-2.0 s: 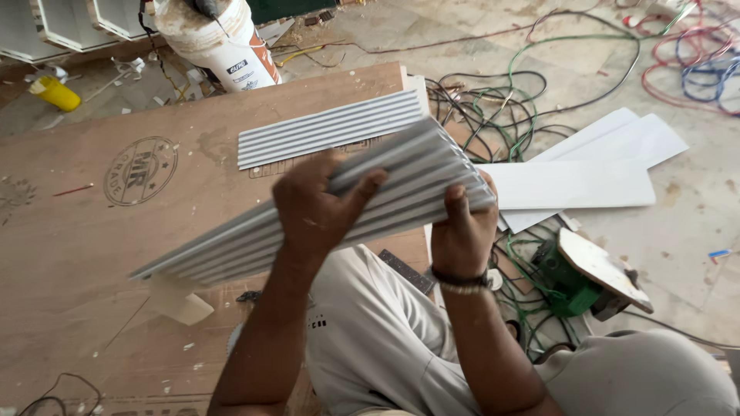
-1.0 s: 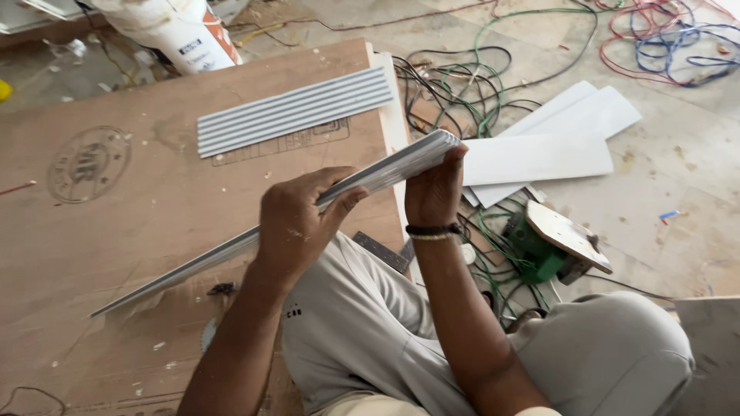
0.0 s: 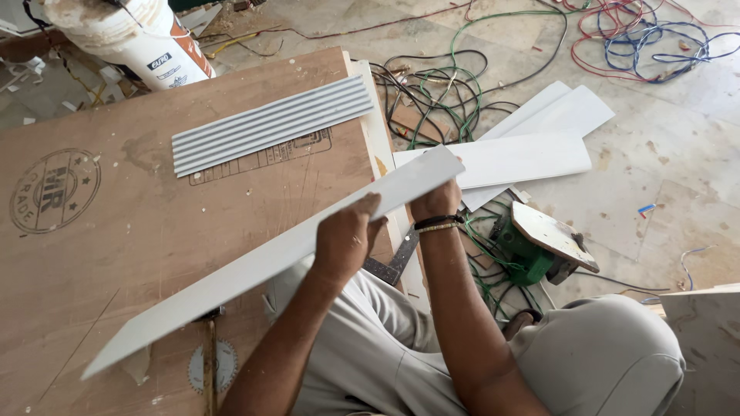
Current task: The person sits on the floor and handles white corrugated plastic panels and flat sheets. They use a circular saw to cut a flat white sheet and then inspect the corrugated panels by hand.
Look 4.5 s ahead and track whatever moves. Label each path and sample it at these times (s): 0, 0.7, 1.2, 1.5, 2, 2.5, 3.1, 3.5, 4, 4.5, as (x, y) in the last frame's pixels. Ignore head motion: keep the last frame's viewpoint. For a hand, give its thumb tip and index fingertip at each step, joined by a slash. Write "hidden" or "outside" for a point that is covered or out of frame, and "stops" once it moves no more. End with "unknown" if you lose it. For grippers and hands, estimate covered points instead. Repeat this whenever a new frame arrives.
long white corrugated panel with a peeling film flap: (289, 252) (310, 241) (311, 243) (322, 242) (313, 248) (306, 239) (445, 118) (542, 133) (533, 137) (543, 148)
left hand: (387, 216)/(379, 195) (401, 262)/(358, 214) (306, 204)/(271, 195) (439, 238)/(385, 179) (388, 196)/(346, 158) (318, 265)/(304, 233) (465, 125)/(437, 103) (356, 251)/(339, 251) (337, 252)/(329, 248) (384, 239)/(381, 230)
right hand: (460, 148)/(436, 140) (495, 159)/(433, 137) (515, 164)/(448, 141) (518, 162)/(456, 136) (533, 164)/(467, 126) (522, 158)/(470, 121) (400, 173)/(374, 159) (544, 153)/(500, 136) (552, 151)/(529, 146) (576, 168)/(558, 154)

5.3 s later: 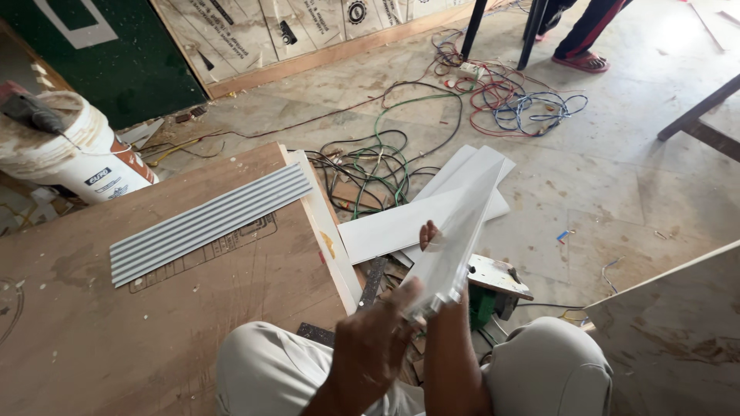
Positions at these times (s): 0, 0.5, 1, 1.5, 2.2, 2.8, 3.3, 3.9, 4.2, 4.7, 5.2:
long white corrugated panel with a peeling film flap: (462, 220) (490, 213) (488, 202) (494, 191) (479, 136) (460, 157) (443, 161) (454, 166) stops
left hand: (419, 317)/(413, 283) (415, 366)/(419, 324) (407, 371)/(402, 317) (377, 349)/(380, 312) (346, 259)/(363, 260) (338, 261)/(357, 264) (323, 256)/(328, 250) (341, 275)/(335, 248) (343, 277)/(332, 253) (350, 278)/(340, 256) (347, 275)/(339, 258)
right hand: (466, 232)/(440, 228) (485, 236)/(459, 220) (510, 222)/(484, 196) (504, 206)/(490, 195) (465, 166)/(471, 169) (458, 174)/(462, 179) (450, 177)/(452, 180) (463, 174)/(464, 182) (465, 175)/(465, 182) (475, 172)/(475, 179) (474, 174)/(473, 180)

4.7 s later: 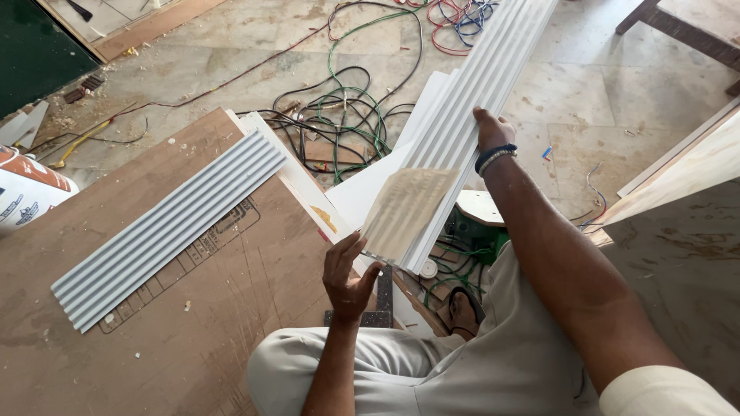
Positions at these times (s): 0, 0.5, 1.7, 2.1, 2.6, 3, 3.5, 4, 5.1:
long white corrugated panel with a peeling film flap: (468, 106) (467, 108) (501, 84) (523, 89) (524, 91) (575, 47) outside outside outside
left hand: (385, 263)/(364, 240) (378, 260)/(362, 241) (406, 262)/(397, 252) (409, 256)/(394, 238) (443, 271)/(380, 233) (410, 224)/(417, 215) (516, 160)/(502, 151) (635, 130)/(610, 157) (625, 148)/(620, 168)
right hand: (479, 108)/(476, 115) (477, 109)/(474, 116) (517, 89)/(512, 87) (538, 86)/(535, 80) (544, 82)/(528, 70) (556, 77)/(551, 70) outside outside outside

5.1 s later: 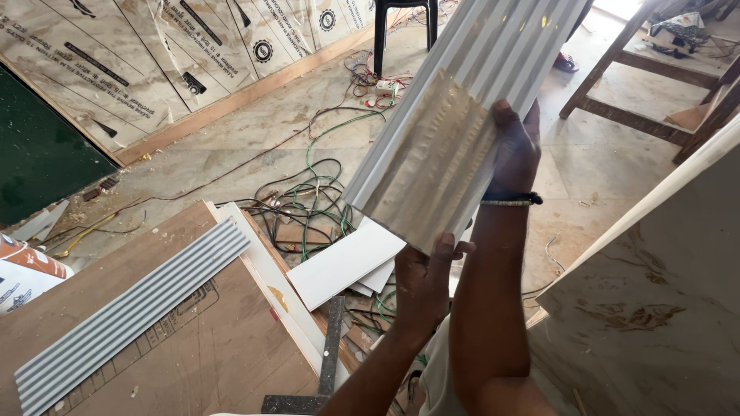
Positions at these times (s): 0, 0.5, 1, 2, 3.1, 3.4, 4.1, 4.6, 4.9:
long white corrugated panel with a peeling film flap: (491, 58) (529, 68) (513, 60) (505, 64) (507, 65) (497, 68) (443, 96) (458, 104) (463, 103)
left hand: (450, 233)/(465, 249) (462, 227)/(473, 239) (443, 226)/(457, 235) (442, 228)/(458, 224) (445, 229)/(459, 234) (437, 230)/(449, 227) (327, 305)/(328, 299) (314, 303)/(279, 288) (322, 300)/(272, 289)
right hand: (505, 101)/(514, 74) (540, 111)/(552, 83) (519, 105)/(529, 78) (512, 108)/(523, 82) (509, 110)/(520, 85) (500, 110)/(519, 92) (477, 107)/(475, 97) (491, 112)/(496, 106) (493, 112)/(498, 109)

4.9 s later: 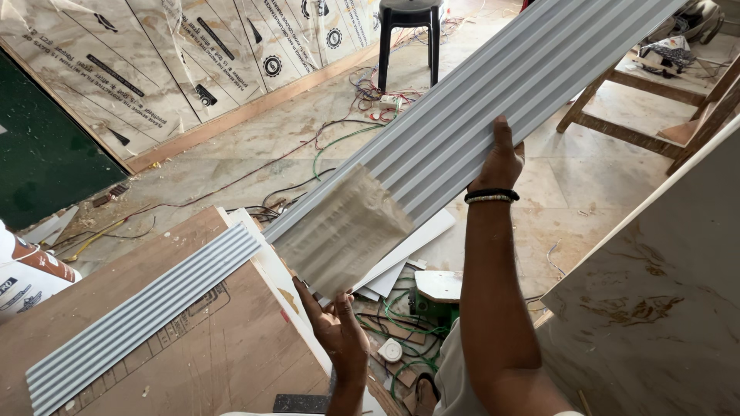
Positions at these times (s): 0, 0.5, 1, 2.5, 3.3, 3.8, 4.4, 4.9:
long white corrugated panel with a peeling film flap: (474, 110) (478, 112) (483, 122) (455, 206) (464, 208) (469, 195) (424, 189) (432, 173)
left hand: (341, 292)/(293, 282) (363, 297)/(301, 287) (388, 301)/(312, 293) (477, 396)/(433, 354) (471, 381)/(463, 355) (495, 300)/(465, 266) (380, 307)/(371, 314) (362, 309)/(340, 302)
right hand: (501, 120)/(504, 118) (505, 122)/(505, 124) (519, 128)/(508, 114) (440, 170)/(443, 179) (431, 176)/(440, 183) (429, 172)/(445, 184) (447, 162)/(431, 167) (437, 172)/(442, 156)

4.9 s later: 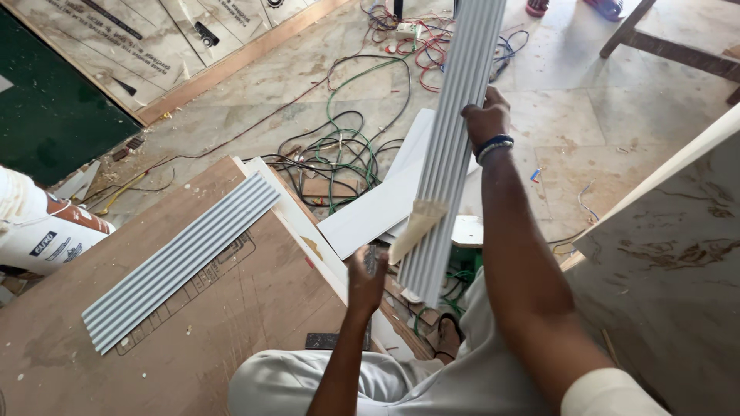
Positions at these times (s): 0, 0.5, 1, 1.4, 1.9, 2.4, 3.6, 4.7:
long white corrugated panel with a peeling film flap: (459, 110) (335, 186) (327, 205) (332, 207) (351, 200) (346, 199) (354, 127) (459, 130)
left hand: (385, 254)/(363, 248) (355, 258)/(363, 250) (352, 267)/(362, 260) (370, 262)/(373, 250) (371, 264)/(379, 264) (336, 260)/(355, 252) (294, 264)/(321, 240) (420, 238)/(402, 208)
right hand: (466, 108)/(471, 89) (334, 192)/(337, 165) (322, 225)/(325, 201) (335, 220)/(333, 206) (369, 209)/(382, 218) (378, 226)/(395, 231) (378, 151)/(380, 159) (434, 123)/(426, 123)

